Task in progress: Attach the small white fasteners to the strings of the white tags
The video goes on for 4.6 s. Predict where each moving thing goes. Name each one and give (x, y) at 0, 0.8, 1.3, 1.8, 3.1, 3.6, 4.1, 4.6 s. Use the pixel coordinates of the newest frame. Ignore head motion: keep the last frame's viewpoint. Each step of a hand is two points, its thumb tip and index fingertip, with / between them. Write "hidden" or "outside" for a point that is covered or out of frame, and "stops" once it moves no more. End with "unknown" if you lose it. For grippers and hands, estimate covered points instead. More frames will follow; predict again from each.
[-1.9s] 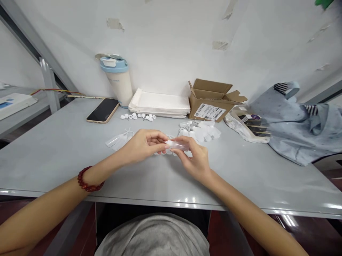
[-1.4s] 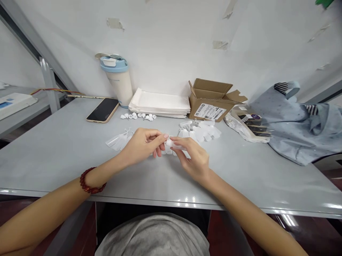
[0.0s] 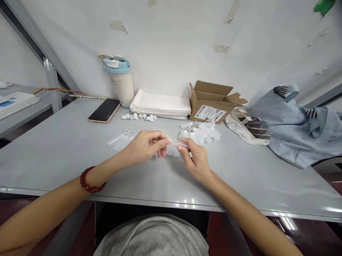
translucent white tag with string: (179, 144) (179, 143) (194, 125) (214, 127) hidden hidden hidden hidden
small white fastener: (171, 142) (171, 143) (188, 123) (210, 122) hidden hidden hidden hidden
small white fastener: (124, 117) (124, 117) (124, 117) (124, 117) (124, 117) (125, 118) (124, 121) (134, 125)
left hand: (172, 141)/(167, 149) (172, 144)/(169, 151) (165, 137)/(167, 134) (158, 130)/(162, 130) (123, 118)/(125, 116) (123, 122)/(127, 119) (123, 123)/(122, 124) unknown
right hand: (178, 146)/(175, 144) (179, 144)/(173, 143) (201, 125)/(197, 126) (207, 124)/(207, 119) (187, 138)/(183, 138) (178, 147)/(180, 147) (178, 147)/(182, 154) (178, 148)/(184, 155)

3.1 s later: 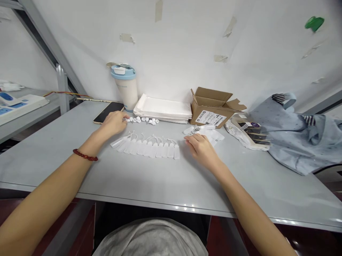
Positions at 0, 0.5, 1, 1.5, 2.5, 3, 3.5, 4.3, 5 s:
translucent white tag with string: (177, 152) (176, 153) (176, 152) (176, 152) (176, 147) (176, 145) (176, 145) (178, 145) (181, 144)
small white fastener: (127, 119) (128, 121) (127, 124) (137, 128) (171, 140) (170, 142) stops
left hand: (126, 121)/(129, 119) (126, 124)/(130, 122) (126, 126)/(125, 126) unknown
right hand: (188, 142)/(184, 141) (178, 150)/(180, 150) (178, 150)/(183, 158) (179, 151)/(184, 158) (177, 152)/(179, 152) (180, 147)/(174, 145) (180, 147)/(175, 143) (182, 144)/(178, 145) (181, 147)/(178, 142)

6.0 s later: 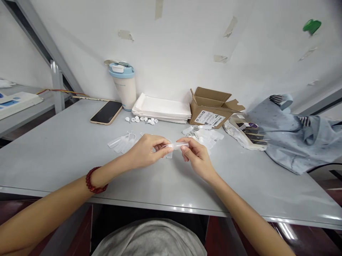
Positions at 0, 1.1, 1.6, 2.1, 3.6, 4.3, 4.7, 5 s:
translucent white tag with string: (181, 145) (179, 146) (178, 145) (208, 133) hidden hidden hidden hidden
small white fastener: (171, 146) (169, 146) (171, 146) (201, 128) hidden hidden hidden hidden
translucent white tag with string: (169, 154) (169, 154) (169, 154) (169, 154) (170, 152) (175, 152) (176, 148) (175, 148)
small white fastener: hidden hidden (128, 119) hidden (131, 122) (155, 131) (163, 137) (166, 138)
left hand: (172, 149)/(170, 152) (169, 149)/(168, 151) (171, 149)/(170, 150) (144, 122)/(148, 122) (134, 124)/(133, 123) (158, 134)/(154, 133) (168, 142)/(162, 139) (170, 139)/(167, 140)
right hand: (181, 145)/(176, 144) (179, 145)/(175, 145) (182, 141)/(180, 147) (205, 131)/(202, 127) (175, 150)/(170, 150) (173, 153)/(181, 161) (175, 151)/(182, 157) (174, 151)/(179, 153)

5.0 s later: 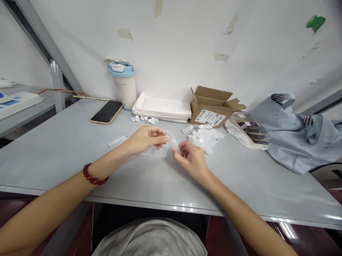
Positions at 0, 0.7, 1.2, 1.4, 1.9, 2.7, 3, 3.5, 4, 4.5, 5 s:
small white fastener: (167, 138) (169, 142) (169, 142) (169, 143) (170, 142) (171, 145) (173, 142) (173, 145) stops
left hand: (171, 139)/(167, 139) (171, 144)/(167, 143) (171, 143)/(169, 141) (171, 144)/(169, 139) (173, 140)/(170, 140) (175, 151)/(173, 147) (175, 144)/(172, 148) (175, 147)/(172, 151) (174, 143)/(170, 152) (175, 153)/(166, 158) (173, 148)/(166, 157)
right hand: (174, 151)/(180, 152) (176, 149)/(175, 145) (178, 148)/(175, 143) (178, 148)/(176, 144) (179, 148)/(177, 143) (182, 148)/(179, 144) (183, 148)/(180, 142) (183, 148)/(180, 144) (181, 148)/(178, 143) (185, 149)/(179, 145) (184, 149)/(178, 143)

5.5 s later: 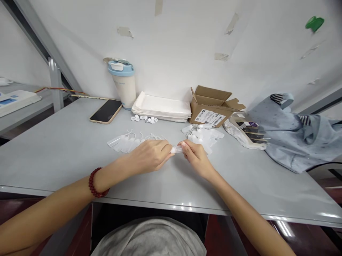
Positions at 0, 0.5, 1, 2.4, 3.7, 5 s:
translucent white tag with string: (164, 150) (164, 150) (164, 150) (164, 150) (171, 148) (178, 144)
small white fastener: hidden hidden (156, 120) (156, 120) (156, 120) (160, 134)
left hand: (172, 153)/(165, 155) (173, 147)/(167, 156) (174, 153)/(167, 156) (155, 124)/(156, 126) (152, 126)/(159, 125) (161, 133)/(162, 135)
right hand: (182, 142)/(178, 152) (184, 146)/(178, 143) (181, 144)/(181, 154) (184, 139)/(181, 132) (170, 150)/(176, 152) (175, 144)/(182, 149)

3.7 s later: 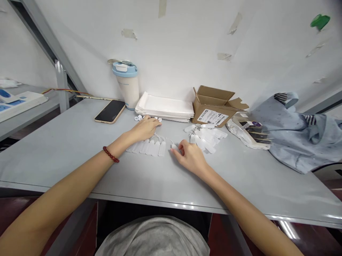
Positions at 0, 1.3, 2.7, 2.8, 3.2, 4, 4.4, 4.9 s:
translucent white tag with string: (174, 148) (181, 144) (180, 142) (180, 142) (182, 141) stops
small white fastener: (160, 119) (164, 133) (173, 139) (174, 140) (174, 139) (176, 139) stops
left hand: (155, 126)/(162, 125) (165, 133)/(165, 135) (176, 140)/(172, 146) (176, 141)/(173, 145) (177, 142)/(176, 139) (178, 142)/(175, 145) (178, 141)/(171, 150) (179, 140)/(172, 150)
right hand: (173, 150)/(180, 151) (179, 144)/(186, 148) (180, 143)/(180, 140) stops

